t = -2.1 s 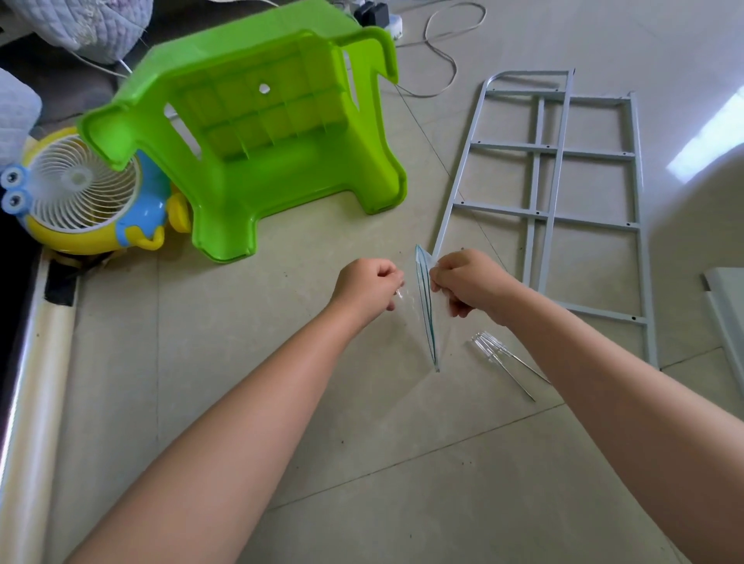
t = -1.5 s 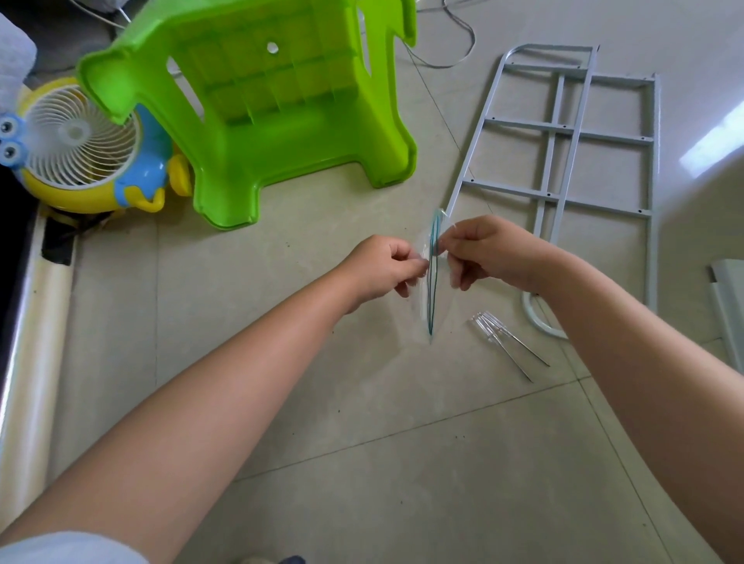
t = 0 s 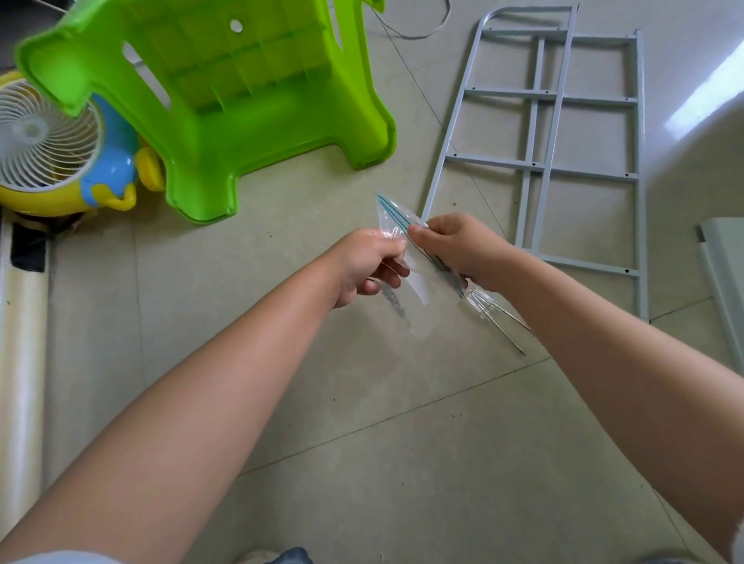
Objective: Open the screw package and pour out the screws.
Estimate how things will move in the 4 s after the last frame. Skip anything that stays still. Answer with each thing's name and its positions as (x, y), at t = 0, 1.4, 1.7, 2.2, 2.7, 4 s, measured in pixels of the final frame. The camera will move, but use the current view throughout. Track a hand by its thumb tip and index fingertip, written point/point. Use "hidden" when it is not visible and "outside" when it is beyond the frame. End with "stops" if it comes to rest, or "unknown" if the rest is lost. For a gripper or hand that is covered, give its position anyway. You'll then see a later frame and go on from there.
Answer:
clear zip plastic bag: (413, 267) (415, 275) (411, 285) (384, 353) (352, 352) (437, 329)
bunch of black screws: (393, 299) (398, 304) (396, 295) (411, 360) (410, 364) (426, 325)
left hand: (401, 239)/(398, 255) (374, 258)/(371, 263) (371, 257)/(399, 230) (319, 312)/(352, 323) (316, 264)/(321, 264) (404, 353)/(389, 352)
right hand: (404, 229)/(421, 254) (465, 259)/(479, 253) (467, 243)/(470, 243) (425, 276)/(424, 282) (421, 345)/(415, 329) (482, 343)/(498, 338)

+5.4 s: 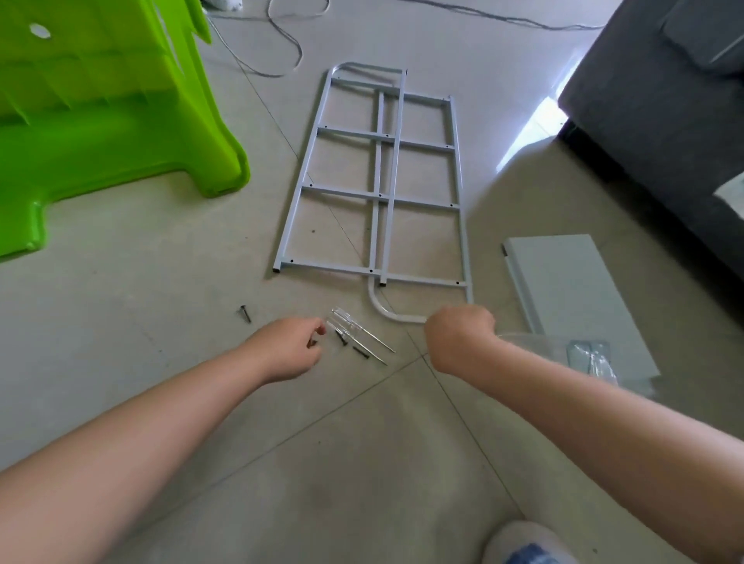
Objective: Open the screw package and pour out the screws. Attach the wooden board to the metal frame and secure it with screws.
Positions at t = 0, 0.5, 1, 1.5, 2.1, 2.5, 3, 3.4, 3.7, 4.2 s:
clear zip plastic bag: (558, 361) (528, 384) (553, 397) (543, 413) (530, 433) stops
bunch of black screws: hidden (300, 353) (300, 353) (300, 353) (300, 353) (300, 353) (309, 350) (339, 340) stops
white metal ladder-shaped frame: (352, 163) (352, 163) (352, 163) (352, 163) (352, 163) (348, 159) (349, 174) (349, 152) (347, 40) outside
left hand: (319, 339)/(325, 323) (310, 379)/(314, 364) (324, 369)/(330, 353) (320, 323)/(321, 310) (239, 289)/(239, 282) (245, 319)/(246, 311) (294, 363)/(281, 344) (267, 289)/(281, 291) (283, 182)/(270, 196) (105, 154)/(79, 159)
right hand: (455, 340)/(447, 339) (434, 369)/(431, 371) (480, 384)/(476, 384) (414, 309)/(416, 317) (370, 255)/(389, 255) (383, 257)/(383, 263) (375, 261)/(396, 246) (400, 244)/(398, 256) (408, 200)/(407, 214) (297, 144)/(304, 166)

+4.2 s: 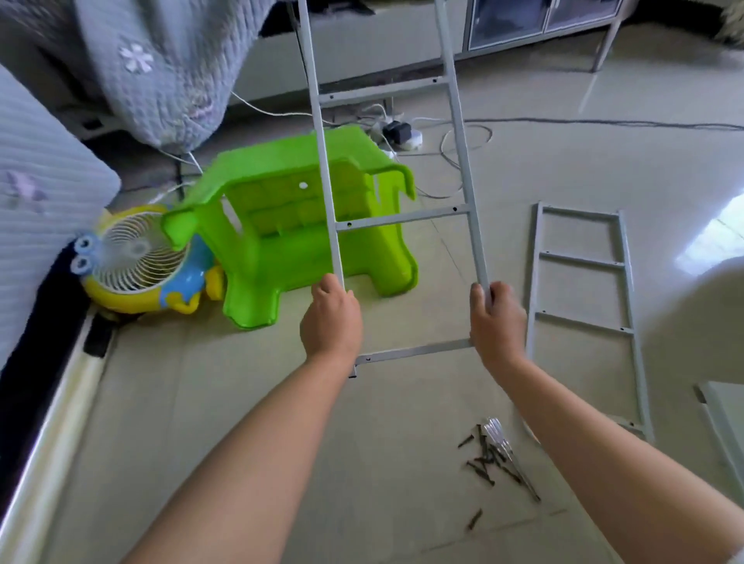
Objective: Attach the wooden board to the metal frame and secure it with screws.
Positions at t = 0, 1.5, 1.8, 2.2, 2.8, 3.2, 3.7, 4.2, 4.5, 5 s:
white metal ladder-shaped frame: (389, 145) (299, 272) (299, 272) (299, 272) (299, 272) (299, 272) (299, 272) (299, 272) (299, 272) (297, 265)
white wooden board: (728, 419) (728, 419) (728, 419) outside outside outside (523, 374) (428, 362) (431, 406) (440, 474)
left hand: (344, 286)/(327, 286) (419, 386)/(418, 380) (597, 433)/(589, 418) outside/(720, 482) outside (648, 305)/(661, 306) (454, 270)/(460, 280) (374, 283)/(378, 311) (330, 389)/(340, 376) (323, 361)/(334, 354)
right hand: (475, 282)/(479, 300) (499, 392)/(502, 399) outside outside outside outside (521, 304)/(541, 231) (465, 295)/(463, 256) (469, 332)/(462, 292) (489, 364)/(494, 349)

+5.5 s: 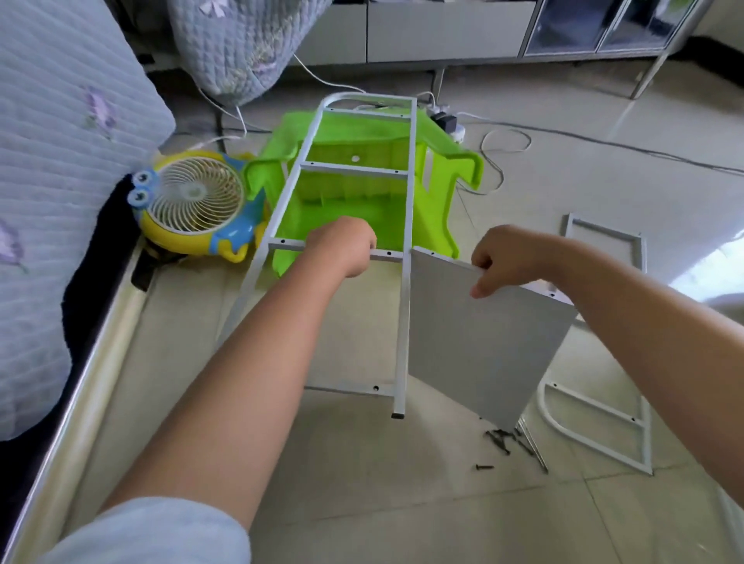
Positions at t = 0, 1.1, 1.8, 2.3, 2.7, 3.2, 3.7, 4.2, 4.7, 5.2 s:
white metal ladder-shaped frame: (346, 209) (367, 205) (370, 207) (371, 215) (371, 210) (371, 209) (373, 212) (369, 210) stops
white wooden board: (482, 337) (421, 317) (387, 311) (387, 314) (382, 299) (378, 292) (377, 294) (373, 294) stops
left hand: (349, 247)/(365, 255) (384, 245)/(389, 258) (399, 254)/(395, 256) (371, 274)/(359, 267) (373, 264)/(355, 256) (361, 263)/(355, 259) (320, 262)/(309, 265) (307, 260)/(299, 265) (299, 250)/(300, 254) (303, 252)/(286, 252)
right hand: (472, 292)/(496, 280) (476, 309)/(479, 307) (451, 267)/(443, 224) (445, 265)/(438, 261) (444, 255)/(439, 258) (446, 247)/(433, 245) (443, 249)/(435, 248) (441, 250)/(433, 247) (442, 244)/(430, 243) (440, 242)/(436, 250)

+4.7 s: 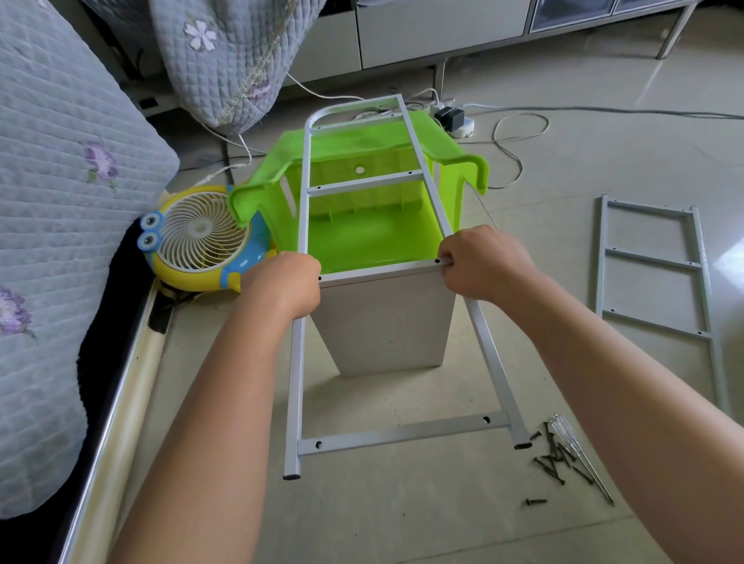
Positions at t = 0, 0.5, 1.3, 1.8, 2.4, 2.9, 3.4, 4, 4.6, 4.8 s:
white wooden board: (384, 322) (381, 324) (385, 324) (394, 324) (398, 323) (397, 332) (388, 325) (381, 322) stops
single black screw: hidden hidden hidden hidden hidden hidden (448, 239) (435, 247) (436, 254) (434, 257)
left hand: (300, 282)/(303, 286) (305, 284)/(288, 286) (374, 277)/(374, 256) (379, 264)/(392, 273) (387, 265)/(391, 279) (407, 270)/(405, 230) (391, 260)/(372, 232) (370, 266)/(370, 271) stops
right hand: (457, 258)/(444, 257) (455, 256)/(451, 265) (443, 258)/(436, 257) (487, 268)/(473, 264) (562, 480)/(551, 472) (519, 405)/(527, 413) (458, 228)/(443, 230) (450, 234)/(446, 240) (450, 241)/(430, 243) (453, 253)/(432, 255)

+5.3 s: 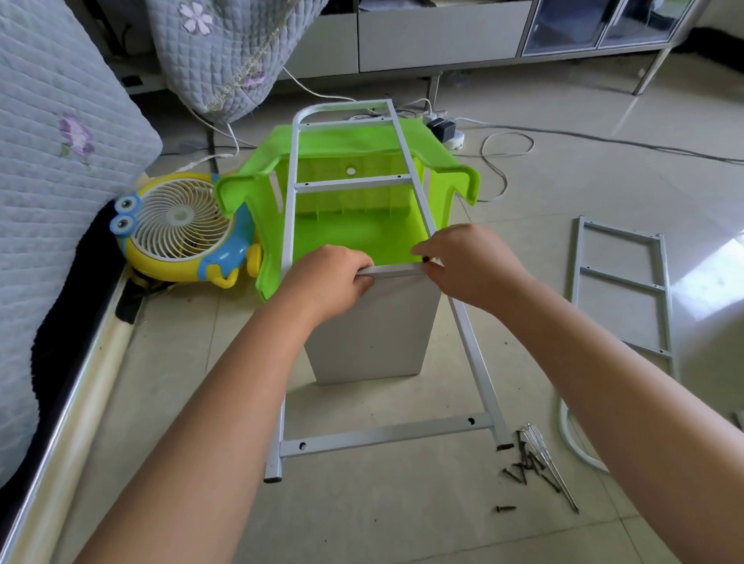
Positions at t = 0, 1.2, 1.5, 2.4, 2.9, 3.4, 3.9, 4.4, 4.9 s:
clear-handled screwdriver: (549, 466) (549, 466) (549, 466) (549, 460) (536, 447) (540, 222) (471, 201) (443, 209) (468, 200)
clear-handled screwdriver: (555, 464) (563, 471) (576, 472) (561, 469) stops
left hand: (371, 270)/(361, 281) (410, 288)/(389, 233) (409, 288)/(390, 234) (409, 290)/(392, 234) (409, 287)/(394, 233) (401, 265)/(395, 235) (388, 268)/(391, 236) (385, 266)/(381, 235) (384, 265)/(382, 234)
right hand: (424, 253)/(418, 250) (571, 511)/(571, 504) (565, 510)/(571, 506) (551, 478)/(545, 481) (533, 449)/(538, 455) (500, 228)/(502, 231) (445, 212)/(449, 216) (426, 217)/(434, 219) (449, 212)/(449, 213)

